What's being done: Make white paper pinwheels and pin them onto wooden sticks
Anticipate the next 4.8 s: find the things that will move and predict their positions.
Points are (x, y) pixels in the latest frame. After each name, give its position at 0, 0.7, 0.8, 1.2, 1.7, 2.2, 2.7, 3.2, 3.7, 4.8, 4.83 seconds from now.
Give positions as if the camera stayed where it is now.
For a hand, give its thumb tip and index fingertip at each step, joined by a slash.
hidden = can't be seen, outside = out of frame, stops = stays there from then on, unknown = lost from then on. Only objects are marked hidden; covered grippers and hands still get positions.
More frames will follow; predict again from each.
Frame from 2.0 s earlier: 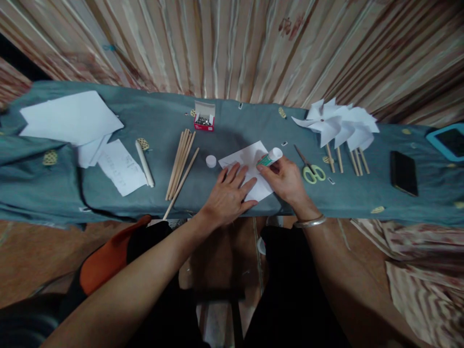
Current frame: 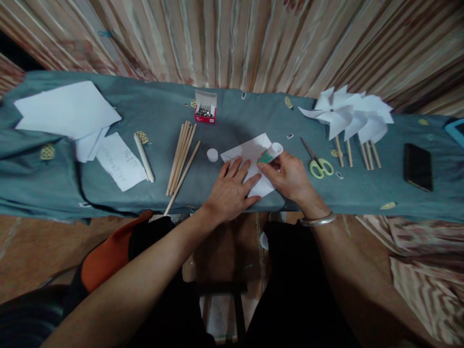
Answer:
green and white glue stick: (270, 154) (272, 149) (271, 148) (267, 149) (292, 146) (297, 142) (274, 147) (265, 153) (265, 154) (221, 140) (209, 134)
white glue stick cap: (212, 155) (212, 155) (212, 155) (212, 155) (212, 155) (213, 155) (229, 150) (234, 148) (236, 149) (195, 147) (184, 142)
left hand: (260, 199)/(260, 175) (260, 199)/(260, 176) (260, 199)/(260, 176) (259, 198)/(259, 176) (259, 199)/(259, 176) (214, 159)/(218, 141) (232, 154)/(227, 147) (238, 154)/(230, 146) (237, 156)/(231, 147) (211, 150)/(207, 142) (201, 146)/(197, 138)
right hand: (259, 164)/(262, 160) (260, 159)/(263, 155) (259, 159)/(262, 154) (255, 160)/(259, 156) (274, 156)/(279, 155) (294, 138)/(288, 144) (278, 147)/(277, 145) (266, 153)/(266, 149) (265, 155)/(265, 151) (254, 154)/(251, 149) (256, 153)/(253, 148)

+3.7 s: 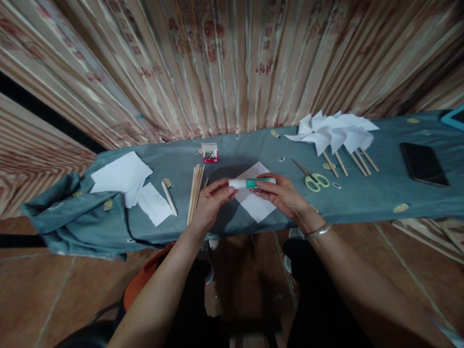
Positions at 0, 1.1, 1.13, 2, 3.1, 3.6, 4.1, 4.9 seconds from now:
green and white glue stick: (257, 183) (223, 177) (215, 174) (183, 181) stops
white glue stick cap: (234, 183) (206, 185) (198, 184) hidden (176, 194) stops
left hand: (236, 188)/(232, 181) (217, 186)/(214, 180) (210, 184)/(207, 178) (180, 190)/(178, 185) (247, 210)/(251, 206) (257, 216)/(257, 216) (258, 218)/(261, 215) (255, 212)/(259, 212)
right hand: (256, 184)/(258, 179) (248, 184)/(248, 179) (250, 183)/(249, 178) (257, 185)/(255, 179) (279, 205)/(265, 199) (270, 217)/(268, 213) (266, 210)/(268, 215) (271, 209)/(261, 205)

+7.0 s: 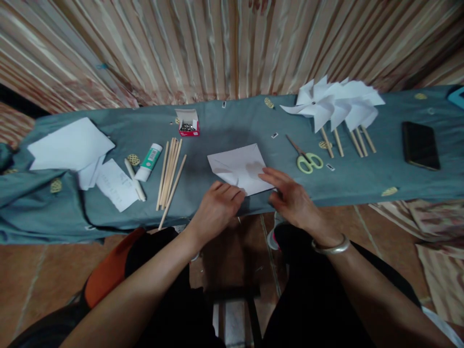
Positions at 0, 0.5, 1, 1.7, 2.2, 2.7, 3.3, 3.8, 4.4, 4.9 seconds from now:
white pinwheel paper square: (239, 172) (247, 177) (245, 177) (244, 176) stops
left hand: (241, 200)/(244, 196) (240, 206)/(250, 194) (243, 210)/(252, 203) (241, 205)/(247, 199) (241, 203)/(247, 198) (240, 202)/(247, 197) (240, 202)/(247, 198) (241, 204)/(244, 199) (228, 186)/(232, 185) (250, 205)/(251, 198)
right hand: (273, 195)/(256, 177) (256, 190)/(252, 191) (256, 189)/(254, 193) (252, 187)/(252, 191) (251, 186)/(251, 190) (254, 189)/(241, 184) (254, 193)/(236, 182) (249, 192)/(233, 182) (268, 170)/(258, 155) (273, 182)/(259, 171)

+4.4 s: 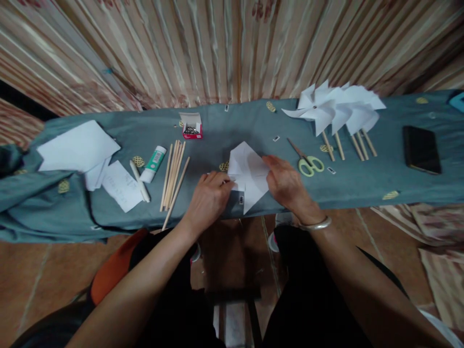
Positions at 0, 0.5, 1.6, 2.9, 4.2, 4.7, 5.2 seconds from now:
left hand: (230, 188)/(234, 187) (252, 207)/(253, 200) (244, 207)/(244, 207) (247, 206)/(256, 201) (246, 206)/(253, 203) (248, 206)/(253, 204) (237, 189)/(244, 184)
right hand: (270, 173)/(260, 157) (275, 185)/(261, 173) (267, 201)/(266, 200) (254, 187)/(256, 190) (258, 197)/(241, 187) (256, 195)/(243, 185) (282, 182)/(270, 161)

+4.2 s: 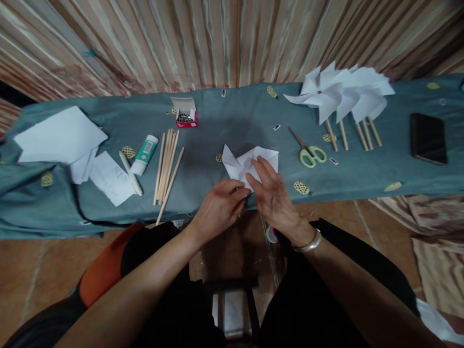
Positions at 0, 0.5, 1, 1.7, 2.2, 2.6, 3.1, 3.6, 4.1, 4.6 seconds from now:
white pinwheel paper square: (247, 171) (248, 169) (249, 166) (245, 163) (245, 162) (245, 161) (248, 168) (246, 166) stops
left hand: (244, 199)/(251, 196) (245, 199)/(251, 197) (235, 181)/(242, 176) (233, 188)/(234, 188) (252, 188)/(252, 181) (251, 186)/(248, 185) (244, 192)/(246, 191) (246, 193)/(255, 184) (243, 191)/(251, 187) (240, 188)/(249, 185)
right hand: (256, 190)/(238, 180) (254, 188)/(240, 178) (282, 174)/(270, 151) (287, 182)/(267, 169) (283, 180)/(265, 174) (285, 179)/(266, 174) (271, 192)/(262, 184) (260, 179)/(257, 181) (259, 177)/(253, 176) (260, 184)/(243, 173)

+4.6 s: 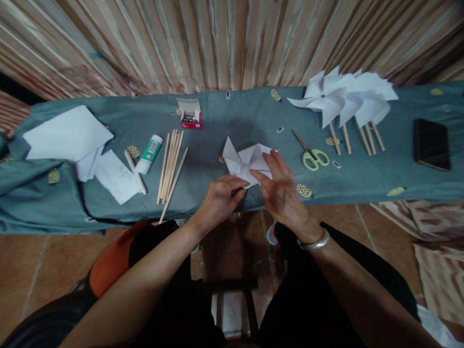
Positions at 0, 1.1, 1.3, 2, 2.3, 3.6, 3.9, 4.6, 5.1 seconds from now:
white pinwheel paper square: (247, 165) (247, 165) (246, 165) (245, 164) (241, 166) (242, 161) (236, 160) (229, 173) (225, 176)
left hand: (243, 189)/(251, 186) (241, 187)/(250, 183) (242, 187)/(250, 183) (238, 181)/(244, 176) (220, 171)/(225, 166) (213, 153)/(237, 158) (201, 144)/(231, 152) (229, 176)/(232, 174) (235, 182)/(231, 175)
right hand: (263, 186)/(246, 174) (258, 182)/(241, 170) (258, 181)/(242, 171) (254, 182)/(242, 171) (247, 187)/(242, 171) (252, 176)/(240, 168) (235, 189)/(241, 158) (235, 206)/(232, 174) (244, 194)/(229, 178)

